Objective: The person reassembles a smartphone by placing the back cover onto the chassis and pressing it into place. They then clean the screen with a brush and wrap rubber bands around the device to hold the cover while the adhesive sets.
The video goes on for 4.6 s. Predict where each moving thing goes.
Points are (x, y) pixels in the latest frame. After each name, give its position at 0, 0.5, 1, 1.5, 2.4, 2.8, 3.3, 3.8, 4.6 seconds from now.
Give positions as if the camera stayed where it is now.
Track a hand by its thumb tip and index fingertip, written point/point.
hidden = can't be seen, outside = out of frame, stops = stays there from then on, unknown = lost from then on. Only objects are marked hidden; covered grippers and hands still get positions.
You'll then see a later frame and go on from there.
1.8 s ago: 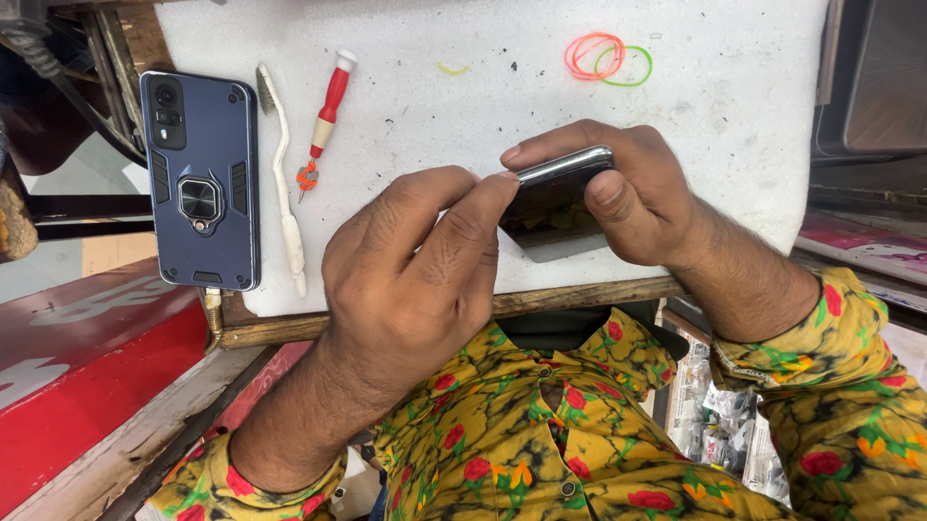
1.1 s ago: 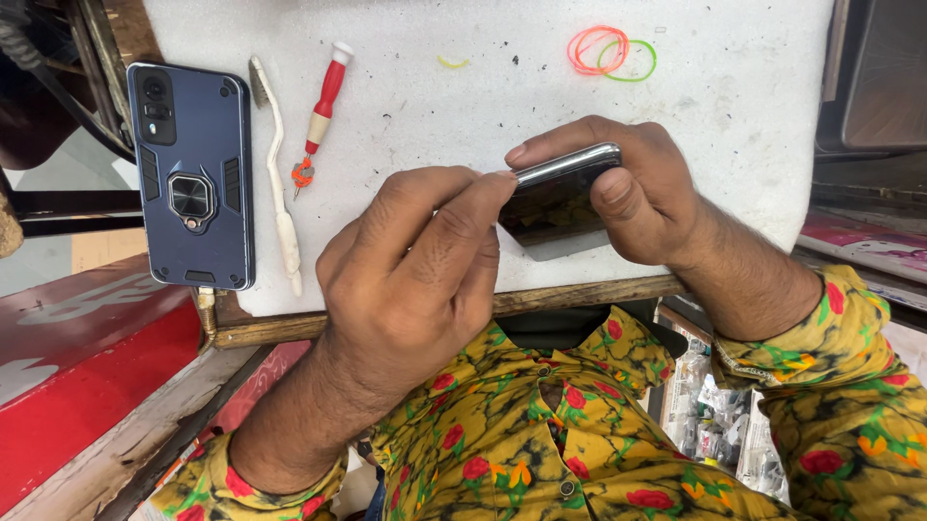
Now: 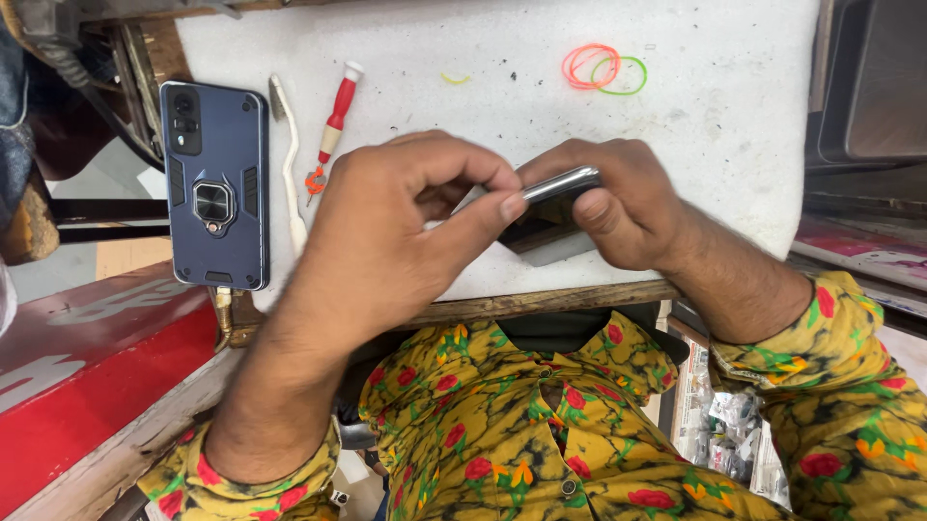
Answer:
black-screen smartphone: (547, 214) (559, 187) (535, 207) (487, 192) (456, 159) (471, 159) (509, 238) (515, 280) (400, 93)
pink-red rubber band: (592, 67) (592, 67) (592, 67) (592, 67) (619, 26) (577, 95) (574, 156) (543, 182) (493, 52)
small thin metal pry tool: (354, 111) (279, 80) hidden hidden hidden hidden hidden hidden hidden
left hand: (509, 205)/(504, 188) (282, 87)/(262, 78) (471, 216)/(456, 150) (436, 201)/(410, 133) (393, 210)/(345, 108) (437, 202)/(389, 159) (501, 233)/(520, 154) (515, 264)/(525, 216) (392, 91)/(310, 26)
right hand: (582, 205)/(527, 183) (617, 146)/(546, 149) (544, 190)/(527, 166) (602, 88)/(605, 60) (630, 44)/(631, 41) (592, 95)/(578, 112) (592, 125)/(580, 144) (573, 155)/(568, 170) (571, 154)/(556, 134)

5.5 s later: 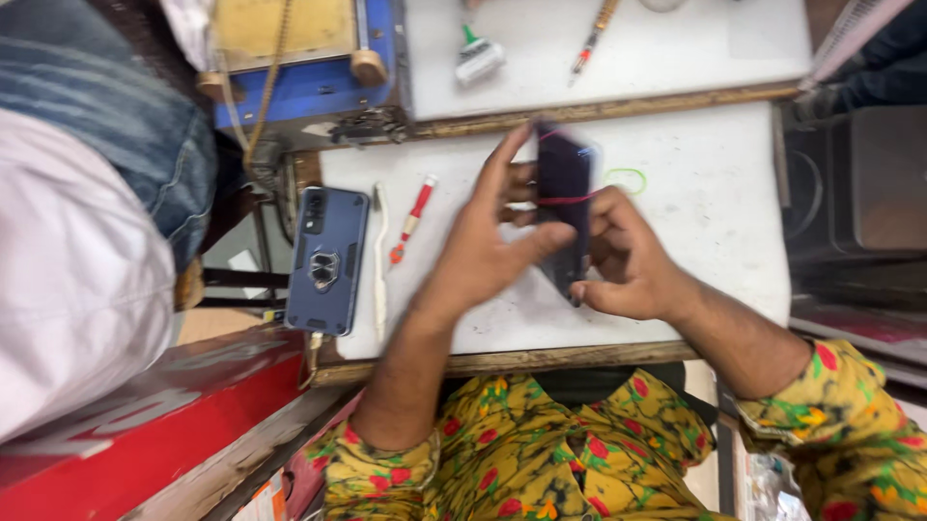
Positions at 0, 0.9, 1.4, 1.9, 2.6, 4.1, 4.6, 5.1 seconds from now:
black-screen smartphone: (562, 210) (582, 182) (517, 188) (455, 160) (500, 178) (555, 209) (499, 229) (469, 212)
pink-red rubber band: (563, 200) (577, 197) (516, 179) (461, 160) (503, 160) (560, 203) (500, 218) (471, 191)
pink-red rubber band: (576, 203) (576, 203) (576, 203) (576, 203) (576, 203) (576, 203) (576, 203) (581, 183)
left hand: (566, 237)/(530, 152) (594, 219)/(547, 164) (524, 221)/(503, 169) (490, 199)/(452, 182) (492, 205)/(479, 162) (519, 244)/(478, 185) (478, 245)/(472, 218) (455, 226)/(451, 204)
right hand: (576, 285)/(588, 231) (553, 275)/(578, 208) (575, 262)/(586, 246) (572, 269)/(543, 198) (584, 224)/(580, 177) (612, 199)/(600, 161) (596, 194)/(589, 177) (591, 187)/(593, 185)

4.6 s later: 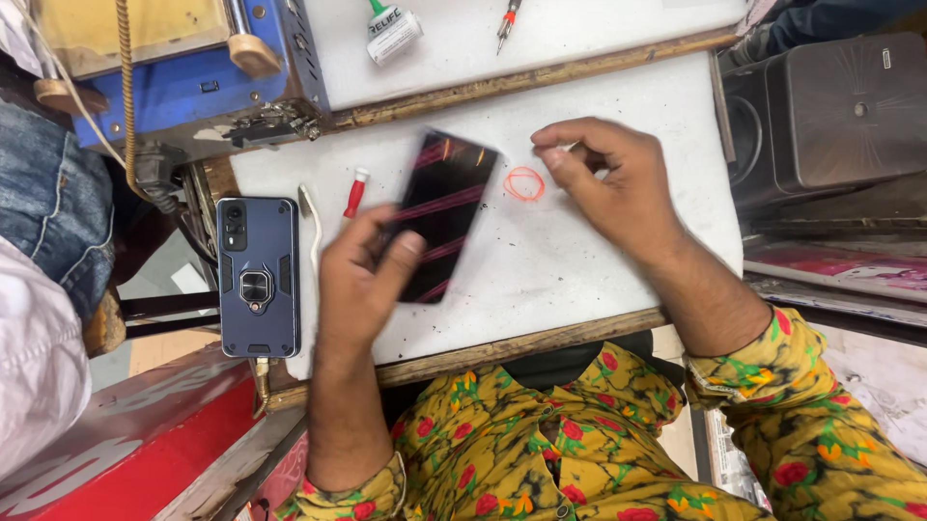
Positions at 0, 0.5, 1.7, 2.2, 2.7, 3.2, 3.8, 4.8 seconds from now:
black-screen smartphone: (442, 217) (407, 202) (482, 290) (472, 252) (482, 243) (499, 234) (551, 173) (517, 190)
pink-red rubber band: (442, 204) (405, 180) (481, 283) (471, 240) (483, 236) (502, 230) (539, 172) (516, 184)
pink-red rubber band: (524, 182) (521, 158) (531, 231) (493, 197) (501, 183) (503, 263) (417, 226) (491, 187)
left hand: (421, 237)/(412, 208) (394, 220)/(387, 196) (475, 293)/(488, 237) (476, 251)/(464, 212) (431, 226)/(434, 191) (482, 255)/(444, 255) (348, 289)/(324, 313) (484, 247)/(456, 256)
right hand: (538, 168)/(530, 149) (533, 160)/(536, 157) (607, 159)/(583, 204) (510, 242)/(487, 210) (516, 227)/(516, 190) (520, 231)/(511, 161) (554, 169)/(548, 140) (523, 191)/(514, 142)

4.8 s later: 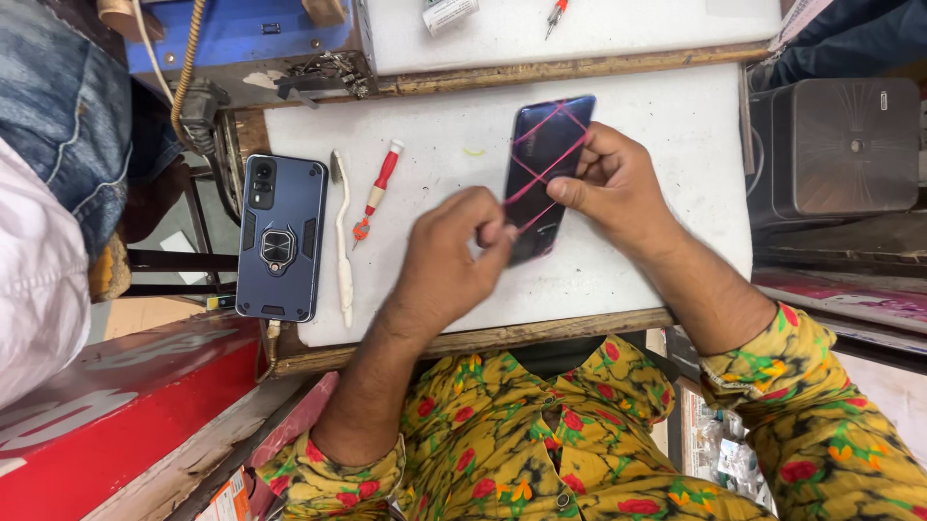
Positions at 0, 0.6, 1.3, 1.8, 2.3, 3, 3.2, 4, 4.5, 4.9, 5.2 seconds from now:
black-screen smartphone: (543, 179) (564, 155) (539, 179) (565, 147) (546, 170) (500, 197) (498, 199) (489, 208) (496, 204) stops
pink-red rubber band: (543, 174) (568, 146) (541, 165) (565, 146) (549, 156) (500, 188) (500, 190) (491, 200) (499, 199) stops
pink-red rubber band: (527, 169) (534, 191) (522, 223) (526, 192) (526, 217) (505, 236) (505, 234) (495, 242) (504, 238) stops
left hand: (509, 230)/(482, 235) (556, 261)/(534, 233) (503, 252)/(472, 252) (497, 243)/(492, 220) (469, 240)/(465, 205) (479, 227)/(466, 201) (475, 218)/(447, 170) (454, 226)/(453, 217) (464, 223)/(456, 208) (460, 195)/(444, 182) (456, 200)/(435, 182)
right hand: (551, 181)/(544, 133) (563, 168)/(581, 121) (555, 187)/(534, 182) (560, 176)/(561, 178) (557, 192)/(543, 183) (529, 207)/(521, 197) (527, 209)/(521, 195) (530, 229)/(501, 184) (540, 209)/(516, 157) (539, 201)/(542, 162) (535, 204)/(542, 166)

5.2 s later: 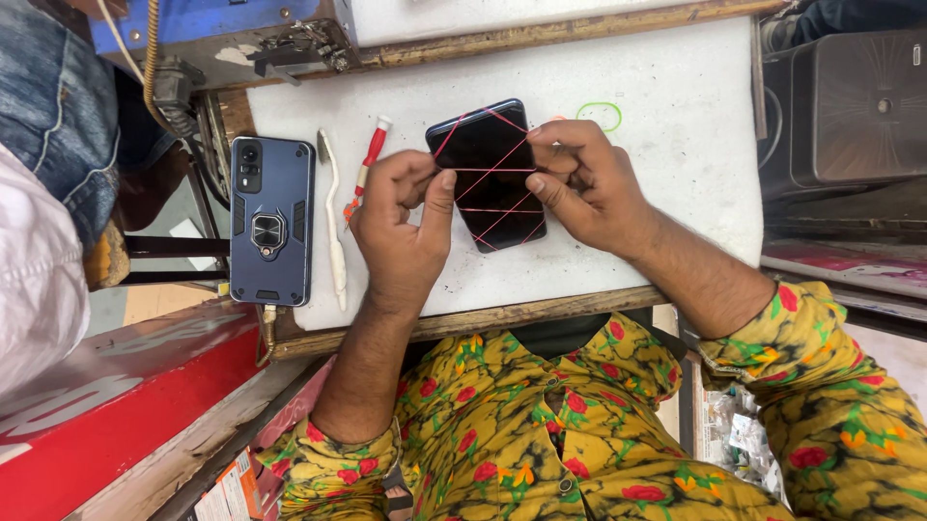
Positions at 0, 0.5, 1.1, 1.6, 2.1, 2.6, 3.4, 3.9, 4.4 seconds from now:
black-screen smartphone: (490, 174) (484, 180) (504, 190) (510, 177) (526, 196) (529, 190) (609, 150) (573, 161) (564, 163)
pink-red rubber band: (491, 169) (486, 180) (504, 190) (510, 174) (523, 199) (528, 194) (609, 150) (571, 164) (564, 165)
pink-red rubber band: (500, 210) (494, 214) (481, 212) (489, 217) (508, 228) (514, 222) (600, 184) (580, 196) (575, 198)
white toothbrush: (332, 220) (332, 220) (332, 220) (332, 220) (332, 220) (332, 220) (356, 168) (456, 44) outside
red screwdriver with white cap: (368, 168) (368, 168) (368, 168) (368, 168) (368, 168) (368, 168) (375, 160) (455, 67) outside
left hand: (449, 177)/(426, 158) (448, 182)/(425, 143) (465, 236)/(448, 208) (492, 236)/(481, 209) (512, 239)/(491, 213) (520, 236)/(499, 201) (376, 200)/(360, 173) outside outside
right hand: (532, 178)/(538, 138) (519, 186)/(527, 152) (574, 138)/(592, 52) (575, 133)/(565, 102) (562, 176)/(581, 143) (580, 152)/(581, 135) (650, 84)/(654, 46) (596, 107)/(589, 74) (594, 111)/(575, 74)

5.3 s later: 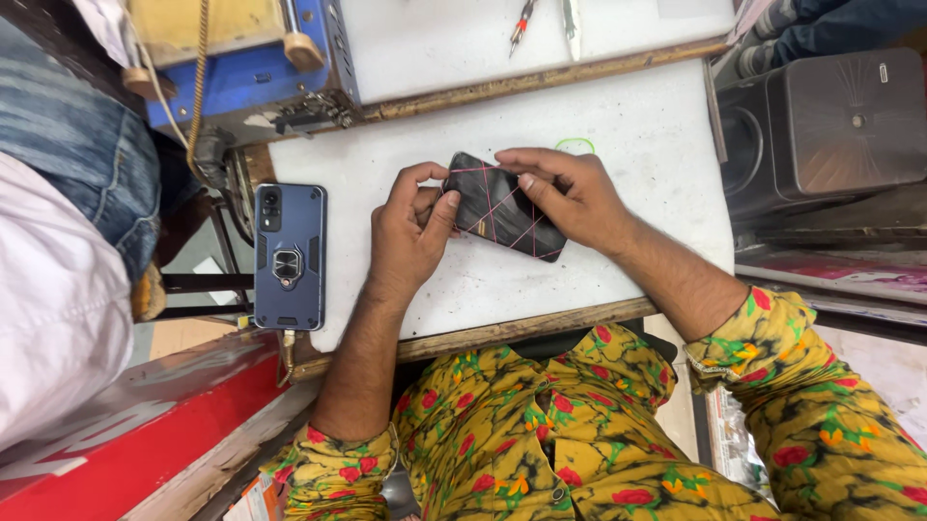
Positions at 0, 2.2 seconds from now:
black-screen smartphone: (504, 207) (480, 245)
pink-red rubber band: (501, 207) (479, 245)
pink-red rubber band: (532, 224) (499, 261)
left hand: (454, 196)/(444, 174) (419, 220)/(425, 198)
right hand: (522, 182)/(504, 155) (465, 98)/(469, 80)

